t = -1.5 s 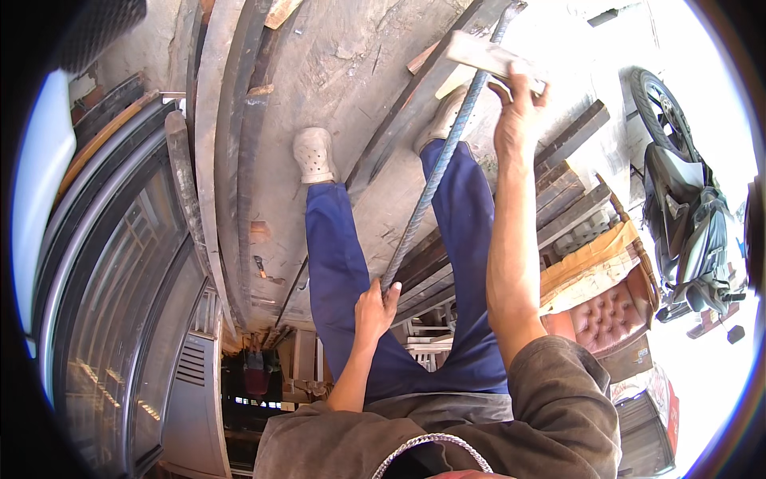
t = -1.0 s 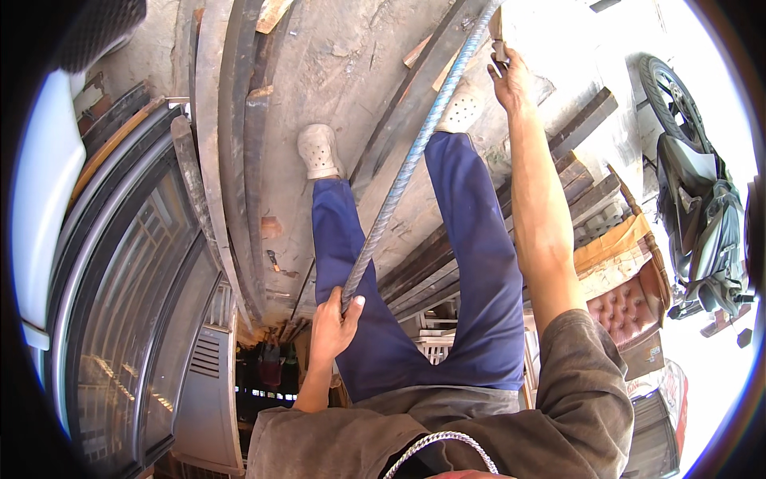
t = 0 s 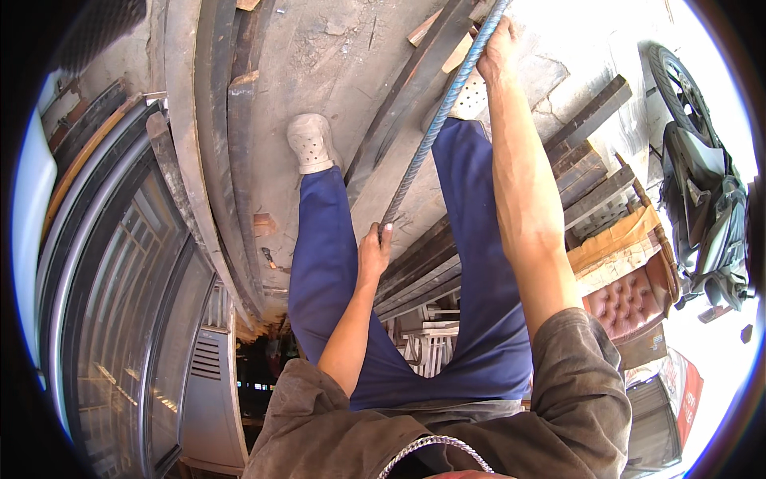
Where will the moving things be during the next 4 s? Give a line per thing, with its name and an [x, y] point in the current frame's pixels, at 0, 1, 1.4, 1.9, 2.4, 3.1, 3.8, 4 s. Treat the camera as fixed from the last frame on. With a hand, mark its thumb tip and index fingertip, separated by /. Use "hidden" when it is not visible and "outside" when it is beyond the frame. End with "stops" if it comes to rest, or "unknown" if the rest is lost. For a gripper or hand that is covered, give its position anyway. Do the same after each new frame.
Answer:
ribbed steel crowbar: [438, 120] [459, 95] [403, 68] [482, 156] [325, 254] [598, 272] [628, 265] [641, 275]
left hand: [390, 225]/[381, 230] [386, 215]/[379, 219] [355, 178]/[343, 176] [379, 282]/[369, 274] [390, 392]/[383, 388] [566, 395]/[580, 404] [620, 400]/[631, 409] [638, 399]/[647, 404]
right hand: [500, 14]/[493, 10] [438, 97]/[437, 104] [390, 67]/[405, 71] [493, 147]/[461, 159] [333, 235]/[323, 261] [590, 167]/[587, 134] [594, 138]/[583, 115] [614, 139]/[596, 115]

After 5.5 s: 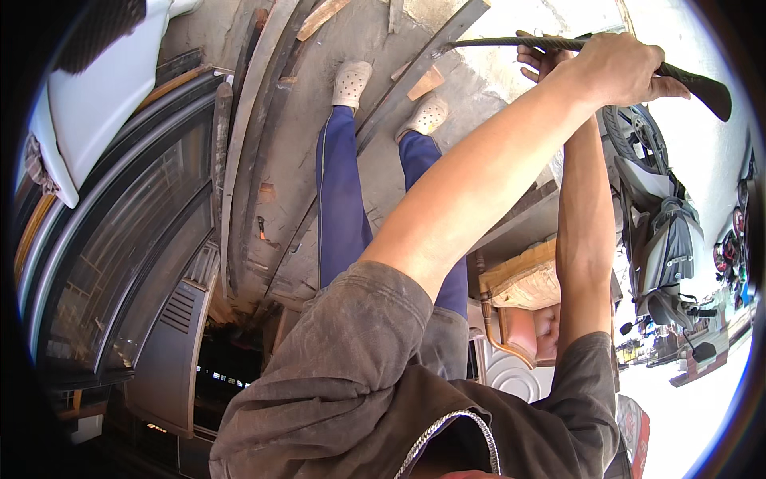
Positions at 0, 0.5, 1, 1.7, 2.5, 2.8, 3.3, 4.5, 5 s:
ribbed steel crowbar: [574, 44] [571, 17] [569, 24] [529, 113] [579, 33] [574, 40] [457, 132] [560, 64] [567, 51]
left hand: [686, 106]/[646, 70] [693, 51]/[653, 42] [687, 68]/[646, 47] [582, 220]/[578, 179] [696, 87]/[657, 67] [687, 112]/[647, 82] [457, 244]/[469, 215] [681, 143]/[676, 109] [688, 93]/[684, 84]
right hand: [532, 36]/[519, 45] [558, 15]/[534, 22] [569, 21]/[546, 11] [536, 69]/[519, 88] [608, 41]/[578, 31] [591, 38]/[559, 36] [474, 85]/[454, 85] [544, 63]/[539, 63] [548, 48]/[555, 58]

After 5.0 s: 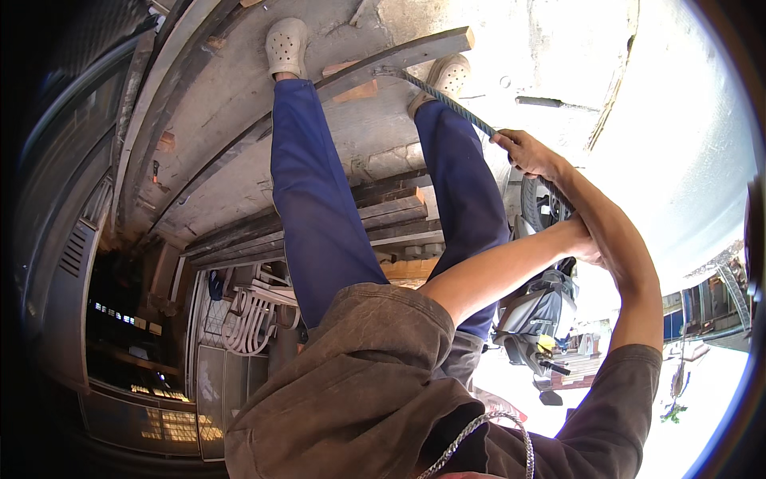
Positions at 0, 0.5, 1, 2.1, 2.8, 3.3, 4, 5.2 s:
ribbed steel crowbar: [515, 148] [495, 185] [404, 230] [517, 127] [345, 218] [345, 198] [362, 237] [379, 206]
left hand: [612, 249]/[615, 237] [555, 314]/[557, 277] [399, 372]/[416, 341] [636, 256]/[634, 233] [334, 352]/[318, 331] [346, 385]/[326, 364] [422, 330]/[393, 312] [289, 247]/[299, 236]
right hand: [496, 138]/[499, 143] [469, 154]/[473, 151] [385, 180]/[409, 182] [481, 115]/[498, 118] [354, 151]/[386, 154] [382, 136]/[405, 146] [373, 194]/[398, 174] [498, 143]/[494, 100]

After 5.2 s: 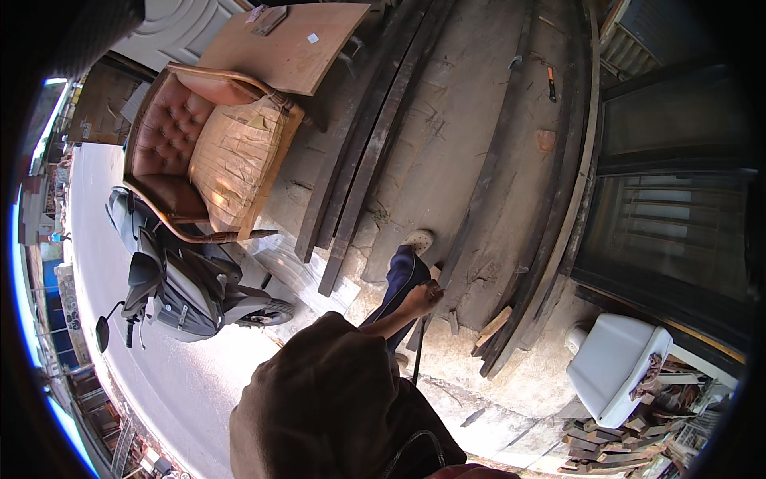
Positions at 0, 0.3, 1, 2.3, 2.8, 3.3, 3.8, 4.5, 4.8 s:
ribbed steel crowbar: [419, 350] [404, 389] [385, 386] [397, 384] [385, 379] [388, 378] [376, 368] [381, 366] [382, 367]
left hand: [445, 294]/[439, 292] [428, 370]/[422, 368] [389, 375]/[385, 376] [402, 368]/[397, 379] [392, 368]/[386, 379] [396, 362]/[389, 372] [383, 362]/[377, 373] [390, 363]/[384, 373] [391, 365]/[385, 376]
right hand: [416, 398]/[424, 398] [390, 425]/[400, 423] [357, 437]/[370, 430] [370, 431]/[373, 429] [362, 420]/[361, 422] [353, 424]/[357, 421] [346, 408]/[348, 412] [354, 407]/[356, 412] [353, 408]/[354, 412]

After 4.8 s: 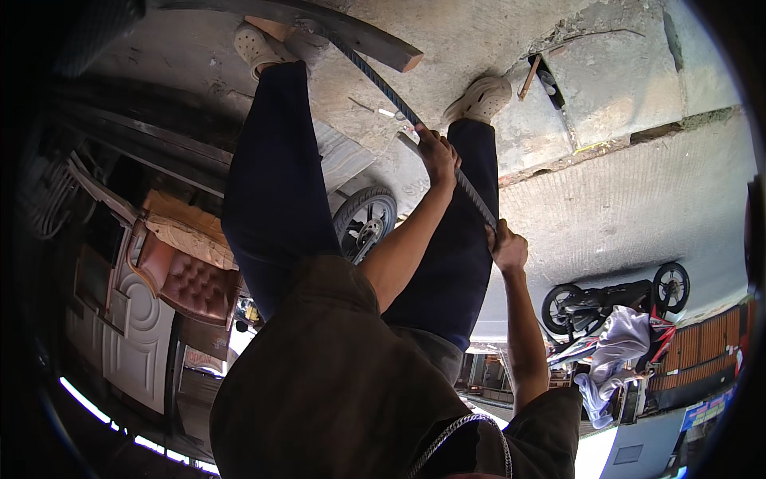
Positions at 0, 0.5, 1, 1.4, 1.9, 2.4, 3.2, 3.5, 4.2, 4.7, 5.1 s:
ribbed steel crowbar: [426, 135] [359, 181] [414, 143] [426, 126] [399, 150] [430, 122] [426, 128] [371, 181] [357, 144] [335, 158] [318, 164]
small flat wood block: outside outside outside outside outside outside outside outside outside [362, 35] [340, 40]
left hand: [416, 123]/[439, 143] [345, 149]/[369, 172] [404, 129]/[429, 155] [413, 115]/[441, 138] [382, 132]/[413, 151] [420, 114]/[445, 139] [414, 112]/[441, 132] [359, 164]/[391, 167] [360, 188]/[380, 206] [330, 173]/[349, 198] [315, 183]/[327, 202]
right hand: [489, 227]/[501, 229] [399, 326]/[415, 330] [480, 255]/[493, 260] [494, 215]/[508, 217] [456, 288]/[472, 286] [498, 214]/[512, 217] [492, 226]/[506, 230] [408, 320]/[420, 309] outside [389, 60]/[392, 33] [351, 52]/[370, 55]

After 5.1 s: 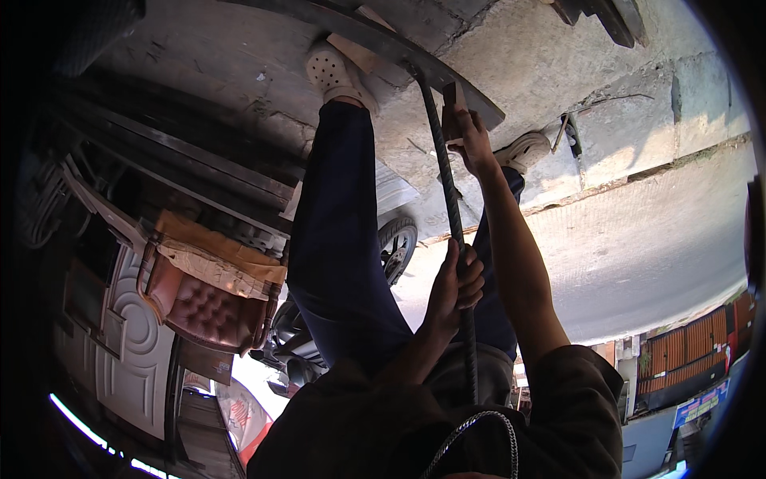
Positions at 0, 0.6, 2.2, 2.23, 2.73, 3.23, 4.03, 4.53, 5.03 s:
ribbed steel crowbar: [455, 228] [456, 227] [496, 221] [500, 222] [510, 167] [512, 208] [541, 251] [484, 252] [497, 230]
small flat wood block: [454, 101] [433, 78] [448, 91] [448, 91] [448, 91] [448, 91] [448, 91] [355, 74] hidden
left hand: [450, 244]/[469, 263] [451, 242]/[471, 263] [494, 212]/[508, 233] [497, 212]/[512, 233] [513, 168]/[526, 184] [519, 218]/[525, 236] [467, 112]/[425, 122] [380, 65]/[385, 77] [356, 32]/[344, 40]
right hand: [455, 112]/[458, 112] [442, 96]/[444, 89] [520, 354]/[531, 349] [523, 350]/[535, 347] [550, 252]/[560, 259] [529, 325]/[526, 332] [544, 393]/[544, 401] [510, 406]/[516, 412] [506, 404]/[511, 410]

